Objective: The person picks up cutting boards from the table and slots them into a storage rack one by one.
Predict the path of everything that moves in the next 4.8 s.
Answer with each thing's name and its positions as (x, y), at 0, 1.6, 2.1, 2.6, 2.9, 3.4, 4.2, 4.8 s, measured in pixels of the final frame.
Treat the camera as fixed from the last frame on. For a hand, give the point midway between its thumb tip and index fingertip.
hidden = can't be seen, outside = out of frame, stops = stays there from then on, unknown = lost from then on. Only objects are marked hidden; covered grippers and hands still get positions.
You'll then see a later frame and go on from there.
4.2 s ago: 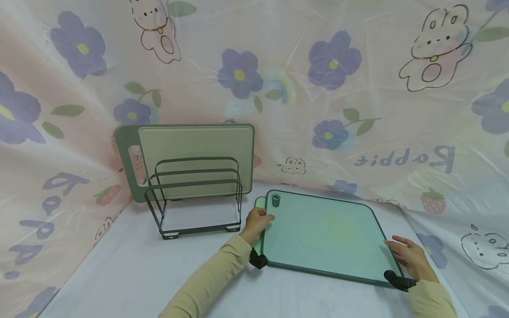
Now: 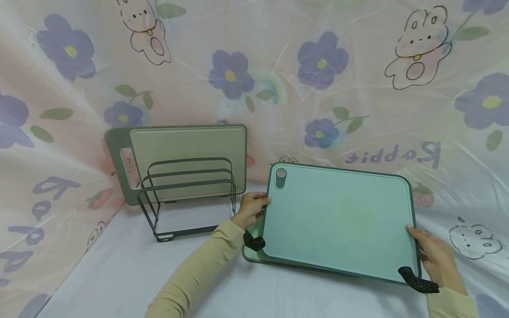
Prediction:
teal cutting board with dark rim: (340, 221) (348, 195) (350, 187) (349, 179) (346, 173) (341, 165) (326, 152) (311, 149)
left hand: (273, 198) (273, 174) (271, 167) (267, 158) (264, 153) (256, 146) (244, 139) (234, 137)

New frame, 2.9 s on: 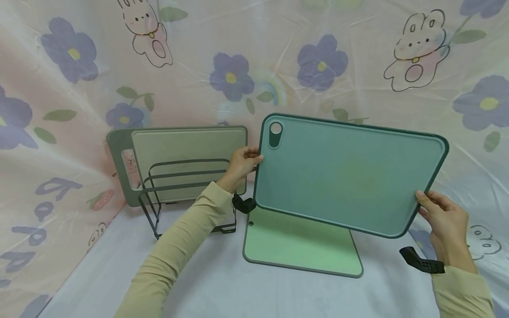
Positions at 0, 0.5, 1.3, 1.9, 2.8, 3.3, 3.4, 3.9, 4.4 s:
teal cutting board with dark rim: (346, 174) (341, 166) (326, 154) (312, 150) (285, 146) (275, 145) (272, 145) (255, 145) (240, 147)
left hand: (264, 154) (257, 148) (245, 141) (235, 139) (211, 138) (202, 139) (199, 140) (182, 142) (165, 146)
right hand: (423, 193) (418, 183) (401, 164) (384, 160) (356, 153) (345, 150) (342, 150) (326, 150) (312, 148)

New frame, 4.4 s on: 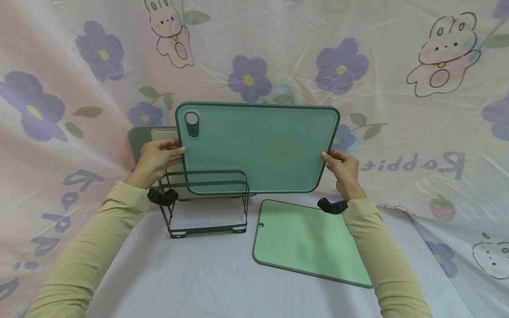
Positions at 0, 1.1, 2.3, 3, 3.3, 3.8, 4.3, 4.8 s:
teal cutting board with dark rim: (255, 148) (224, 154) (201, 163) (199, 166) stops
left hand: (183, 144) (151, 151) (130, 160) (128, 162) (127, 163) (129, 163) (125, 159) (132, 155)
right hand: (328, 152) (298, 155) (274, 163) (271, 166) (270, 166) (270, 166) (273, 167) (282, 165)

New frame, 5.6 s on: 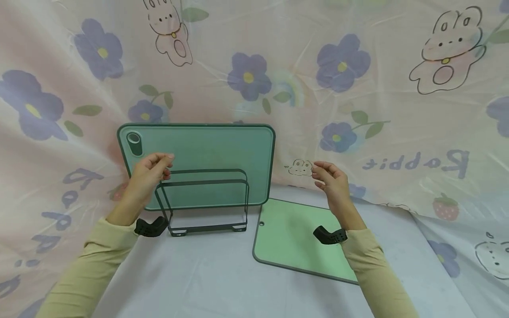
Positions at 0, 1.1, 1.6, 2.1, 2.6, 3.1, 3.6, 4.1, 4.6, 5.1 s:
left hand: (175, 157) (249, 171) (272, 183) (282, 193) (283, 203) (279, 213) (275, 219) stops
right hand: (317, 165) (369, 185) (377, 196) (377, 209) (375, 219) (374, 228) (373, 236) (372, 243) stops

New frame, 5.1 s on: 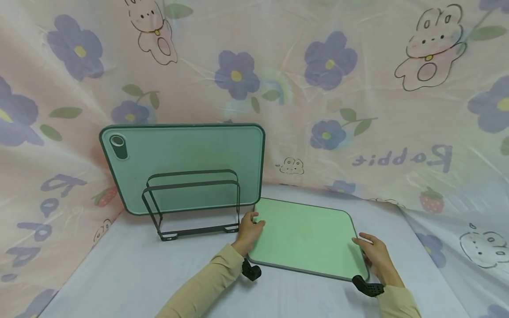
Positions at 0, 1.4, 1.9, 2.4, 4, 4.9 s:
light green cutting board with gray rim: (307, 238) (315, 241) (318, 243) (320, 242) (335, 230) (340, 219)
left hand: (263, 218) (265, 217) (268, 218) (269, 216) (278, 203) (280, 190)

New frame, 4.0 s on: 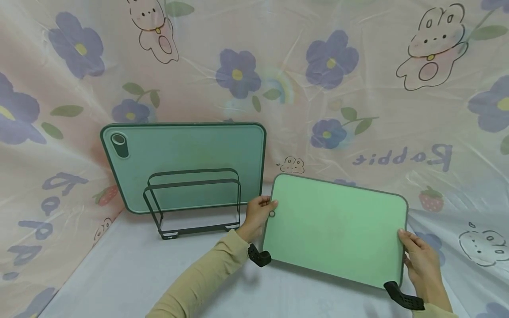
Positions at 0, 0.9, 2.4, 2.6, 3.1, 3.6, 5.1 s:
light green cutting board with gray rim: (336, 229) (341, 217) (339, 190) (337, 187) (335, 183) (330, 177) (289, 167)
left hand: (279, 202) (281, 189) (275, 164) (273, 163) (269, 159) (264, 154) (225, 153)

